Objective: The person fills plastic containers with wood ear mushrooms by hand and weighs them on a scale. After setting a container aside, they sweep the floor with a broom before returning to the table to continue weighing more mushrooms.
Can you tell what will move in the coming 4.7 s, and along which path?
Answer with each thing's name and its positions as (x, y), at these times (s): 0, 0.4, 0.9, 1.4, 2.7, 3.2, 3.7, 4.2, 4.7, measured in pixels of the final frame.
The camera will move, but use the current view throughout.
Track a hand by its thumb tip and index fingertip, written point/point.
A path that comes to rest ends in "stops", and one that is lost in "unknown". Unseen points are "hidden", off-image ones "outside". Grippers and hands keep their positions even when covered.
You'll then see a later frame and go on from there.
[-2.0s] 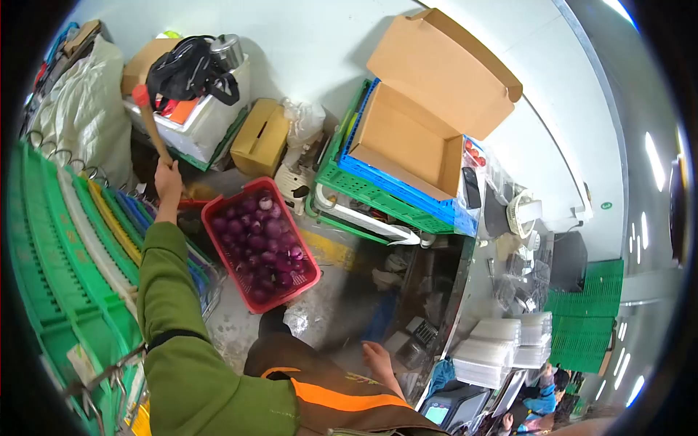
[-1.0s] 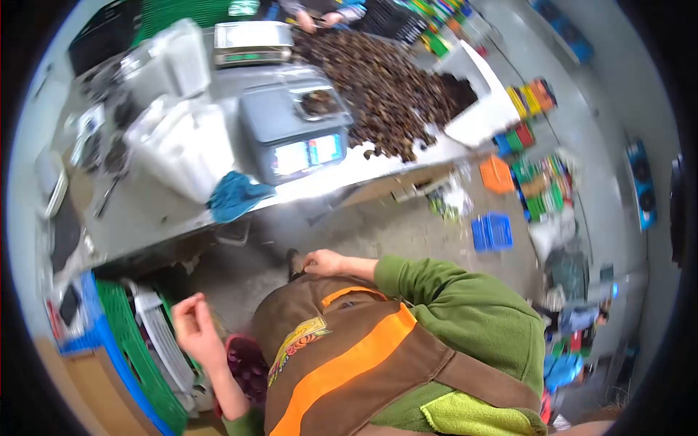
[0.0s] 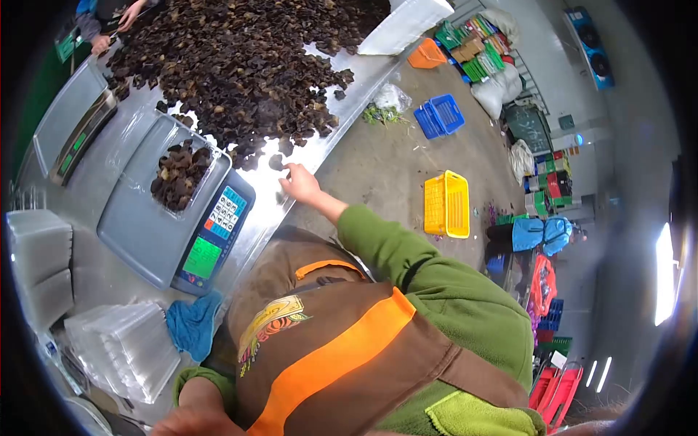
clear plastic clamshell container: hidden hidden hidden hidden (120, 351) (119, 302) (126, 249) (141, 198) (77, 216)
left hand: outside (120, 187)/(111, 184) (111, 181)/(123, 176) (181, 219)/(165, 215) (128, 377)/(129, 375) (132, 366)/(128, 381) (123, 195)/(105, 206) (195, 192)/(194, 184) (82, 212)/(76, 195)
right hand: (279, 175)/(285, 163) (239, 151)/(243, 138) (209, 114)/(207, 124) (220, 156)/(216, 149) (219, 204)/(218, 198) (272, 209)/(271, 204) (332, 107)/(341, 104) (278, 111)/(308, 98) (266, 116)/(277, 89)

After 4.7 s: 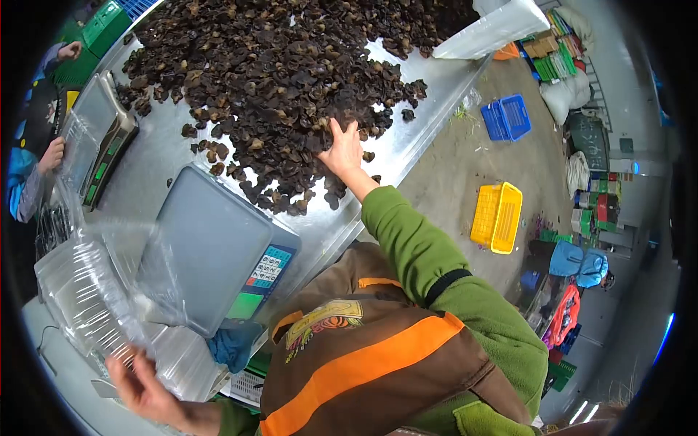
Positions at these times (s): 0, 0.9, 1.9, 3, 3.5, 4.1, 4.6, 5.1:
clear plastic clamshell container: (115, 283) (186, 228) (187, 238) (187, 238) (197, 231) (201, 239) stops
handful of wood ear mushrooms: (340, 126) (228, 203) (201, 255) (208, 248) (211, 254) (214, 261) stops
small clump of wood ear mushrooms: hidden hidden hidden (315, 186) (249, 238) (205, 251) hidden hidden
left hand: (135, 359)/(123, 347) (163, 265)/(167, 254) (162, 387)/(156, 387) (189, 299)/(174, 296) (187, 279)/(155, 266) (176, 294)/(160, 282) (170, 310)/(162, 301) (199, 290)/(190, 281)
right hand: (317, 148)/(332, 115) (214, 241)/(218, 224) (208, 289)/(175, 256) (310, 195)/(313, 178) (248, 250)/(239, 237) (203, 255)/(190, 243) (296, 179)/(295, 157) (243, 202)/(239, 182)

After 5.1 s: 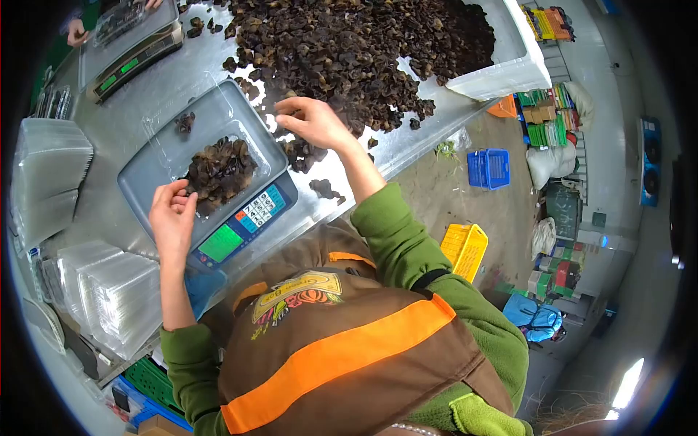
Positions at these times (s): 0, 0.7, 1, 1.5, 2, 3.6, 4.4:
clear plastic clamshell container: (209, 156) (209, 154) (225, 173) (223, 161) (30, 267) hidden hidden
left hand: (192, 197)/(186, 184) (168, 206)/(167, 194) (192, 215)/(190, 206) (204, 214)/(208, 216) (47, 337)/(48, 330) unknown
right hand: (280, 121)/(279, 107) (232, 57)/(217, 87) (262, 160)/(256, 138) (264, 169)/(268, 168) (201, 218)/(194, 202) unknown

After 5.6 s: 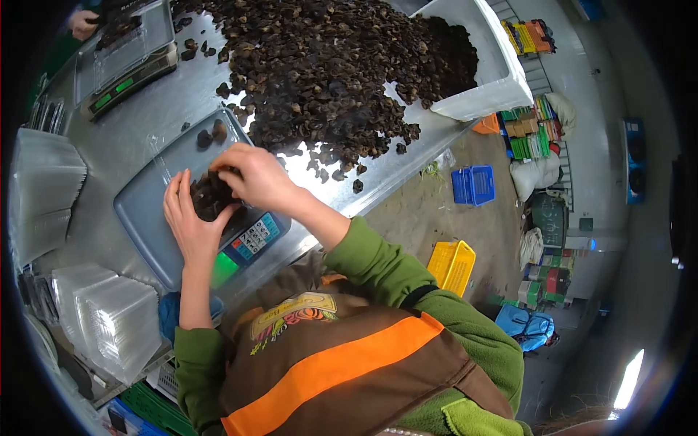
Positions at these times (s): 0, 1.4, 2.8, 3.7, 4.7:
clear plastic clamshell container: (205, 174) (205, 174) (223, 199) (152, 205) hidden
handful of wood ear mushrooms: (214, 193) (217, 203) (220, 200) (144, 211) hidden
left hand: (230, 206)/(185, 170) (160, 220)/(143, 208) (200, 243)/(194, 230) (144, 270)/(148, 267) (128, 354)/(121, 353)
right hand: (226, 174)/(219, 166) (200, 149)/(204, 131) (269, 200)/(265, 176) (225, 202)/(222, 192) (291, 242)/(288, 234)

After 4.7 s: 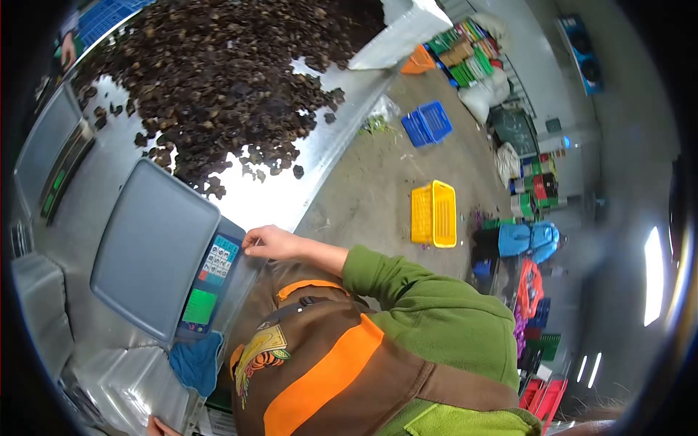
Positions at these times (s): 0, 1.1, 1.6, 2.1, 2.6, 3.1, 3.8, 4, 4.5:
clear plastic clamshell container: hidden hidden hidden hidden (161, 174) (172, 196) (152, 210) stops
handful of wood ear mushrooms: hidden hidden hidden hidden (274, 104) (271, 114) (157, 212) (163, 228) (173, 223)

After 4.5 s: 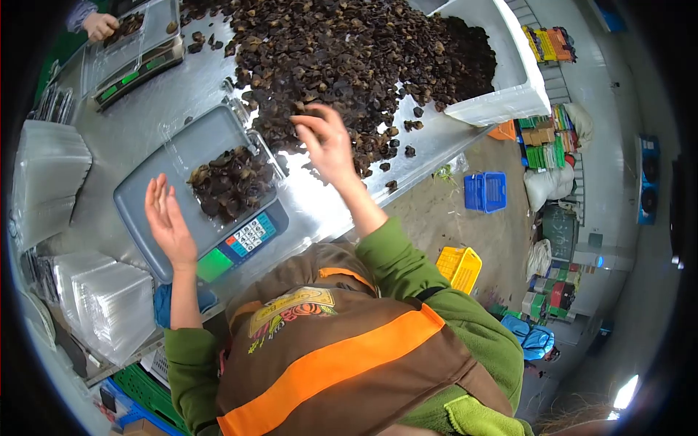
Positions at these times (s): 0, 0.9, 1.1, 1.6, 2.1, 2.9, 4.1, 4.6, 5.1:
clear plastic clamshell container: (221, 169) (202, 188) (190, 188) (190, 188) (190, 188) (187, 177) (118, 212) hidden hidden
clear plastic clamshell container: hidden hidden hidden hidden hidden hidden hidden (93, 317) (105, 305)
handful of wood ear mushrooms: (231, 183) (208, 200) (196, 204) (196, 204) (196, 204) (196, 204) (106, 220) hidden hidden
left hand: (167, 198)/(155, 179) (141, 205)/(139, 197) (145, 207)/(145, 199) (161, 200)/(164, 187) (163, 233)/(150, 230) (185, 209)/(178, 209) (110, 281)/(113, 281) (95, 332)/(100, 333) (112, 340)/(110, 341)
right hand: (302, 133)/(299, 121) (253, 187)/(253, 171) (230, 181)/(231, 159) (261, 139)/(262, 125) (253, 137)/(255, 126) (189, 90)/(198, 102) (190, 208)/(186, 193) (244, 182)/(242, 176) (262, 197)/(259, 189)

